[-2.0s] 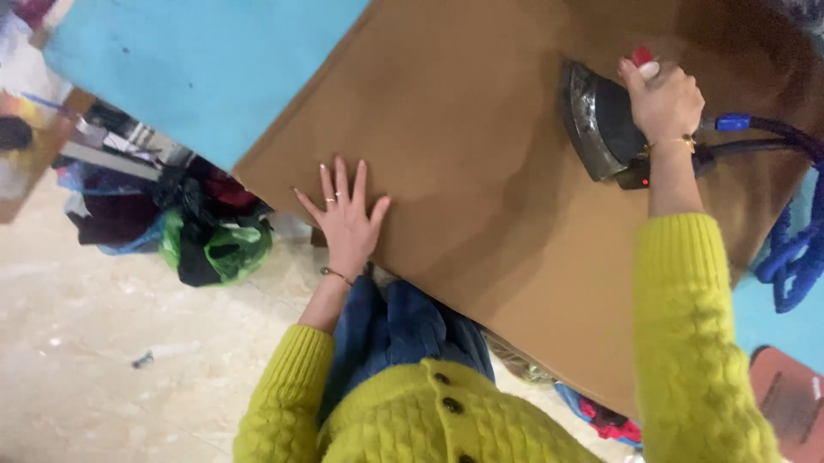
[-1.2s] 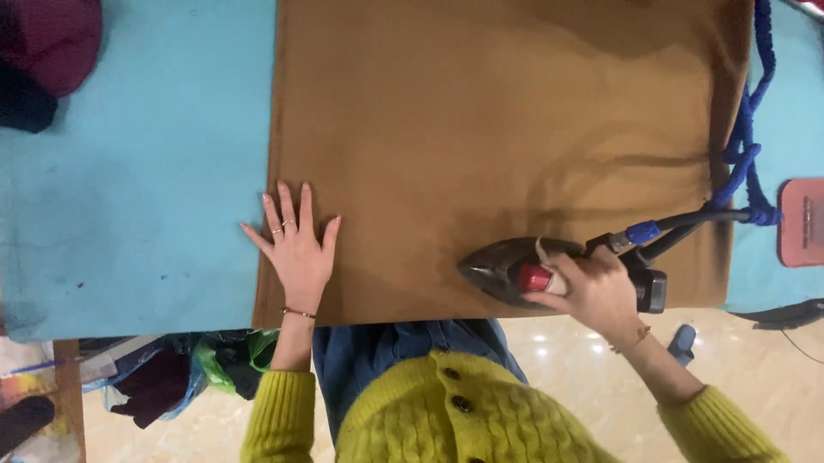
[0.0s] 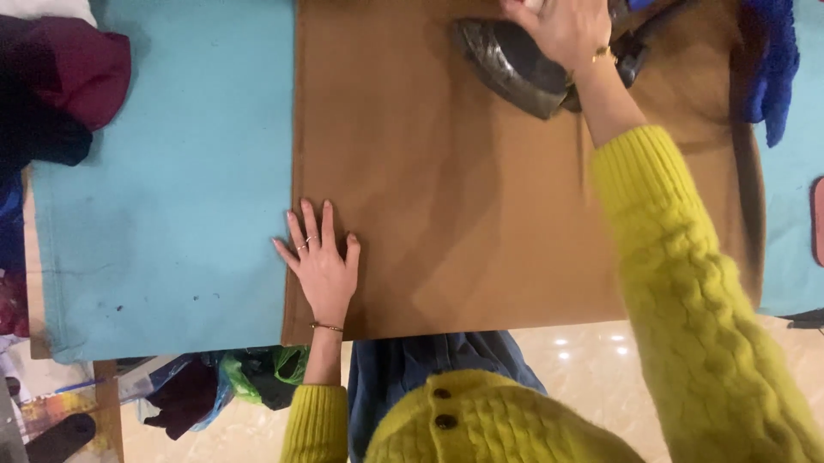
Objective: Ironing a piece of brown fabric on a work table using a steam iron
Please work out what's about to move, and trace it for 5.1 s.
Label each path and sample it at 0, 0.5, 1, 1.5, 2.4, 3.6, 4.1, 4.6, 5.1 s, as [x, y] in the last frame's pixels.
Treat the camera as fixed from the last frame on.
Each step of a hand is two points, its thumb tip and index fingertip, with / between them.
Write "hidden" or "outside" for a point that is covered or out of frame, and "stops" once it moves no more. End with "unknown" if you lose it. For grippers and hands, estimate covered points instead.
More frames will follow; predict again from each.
steam iron with red knob: hidden [530, 245] [504, 185] [485, 39] [500, 264] [411, 251] [425, 219] [362, 90] [431, 215]
left hand: [349, 236]/[327, 203] [345, 230]/[324, 198] [339, 237]/[306, 205] [340, 240]/[300, 208] [338, 265]/[293, 242] [326, 288]/[282, 273] [353, 263]/[310, 241] [343, 267]/[302, 246] [334, 257]/[304, 238]

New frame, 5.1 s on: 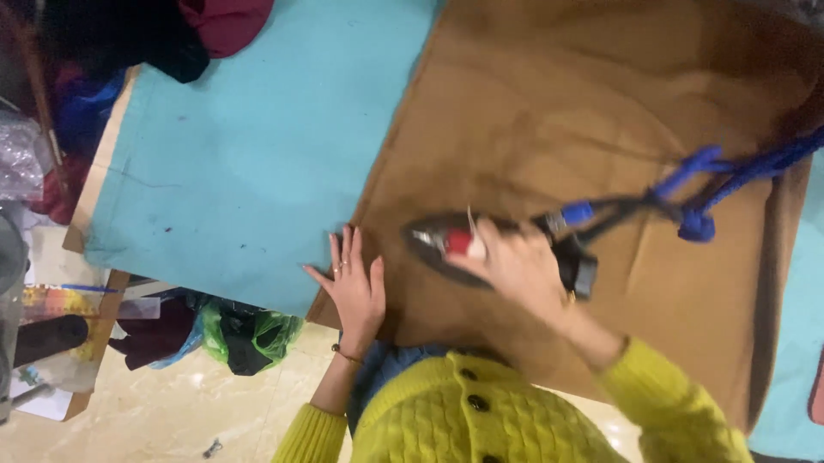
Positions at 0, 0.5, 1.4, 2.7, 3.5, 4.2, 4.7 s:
steam iron with red knob: [496, 253] [545, 281] [536, 92] [534, 242] [492, 64] [541, 296] [583, 201]
left hand: [382, 258]/[361, 229] [514, 140]/[520, 107] [442, 163]/[422, 122] [422, 185]/[403, 151] [416, 182]/[396, 151] [422, 186]/[402, 152] [423, 187]/[400, 151]
right hand: [449, 261]/[484, 239] [500, 293]/[539, 277] [490, 57]/[536, 50] [490, 231]/[529, 222] [445, 17]/[491, 17] [498, 297]/[530, 284] [550, 178]/[591, 183]

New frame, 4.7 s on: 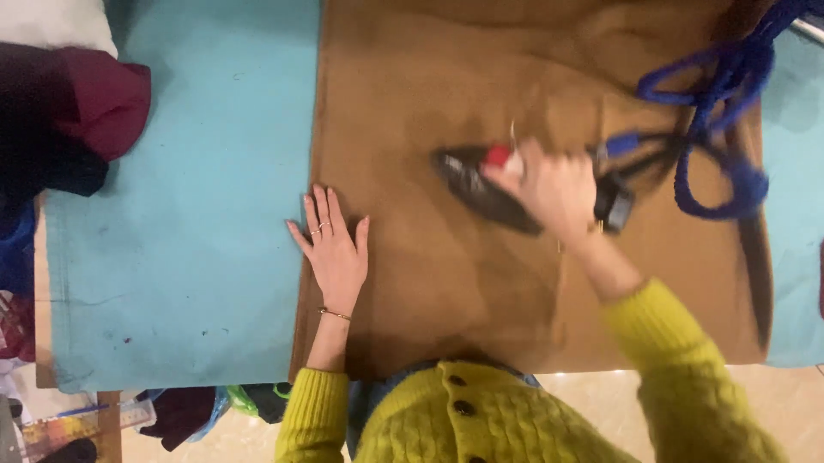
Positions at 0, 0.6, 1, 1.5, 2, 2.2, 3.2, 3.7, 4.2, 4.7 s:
steam iron with red knob: [525, 186] [516, 107] [519, 101] [522, 94] [508, 75] [518, 171] [509, 94] [515, 153] [608, 348] [632, 218]
left hand: [366, 217]/[330, 191] [364, 217]/[328, 189] [365, 215]/[330, 189] [403, 241]/[362, 214] [402, 263]/[362, 243] [401, 264]/[361, 243] [417, 268]/[364, 235] [409, 276]/[360, 239] [426, 274]/[388, 244] [479, 265]/[456, 229]
right hand: [486, 174]/[529, 165] [473, 72]/[519, 64] [474, 65]/[520, 50] [477, 49]/[525, 44] [480, 40]/[515, 30] [495, 156]/[533, 135] [473, 61]/[514, 41] [471, 137]/[511, 118] [566, 360]/[599, 342] [590, 207]/[632, 197]

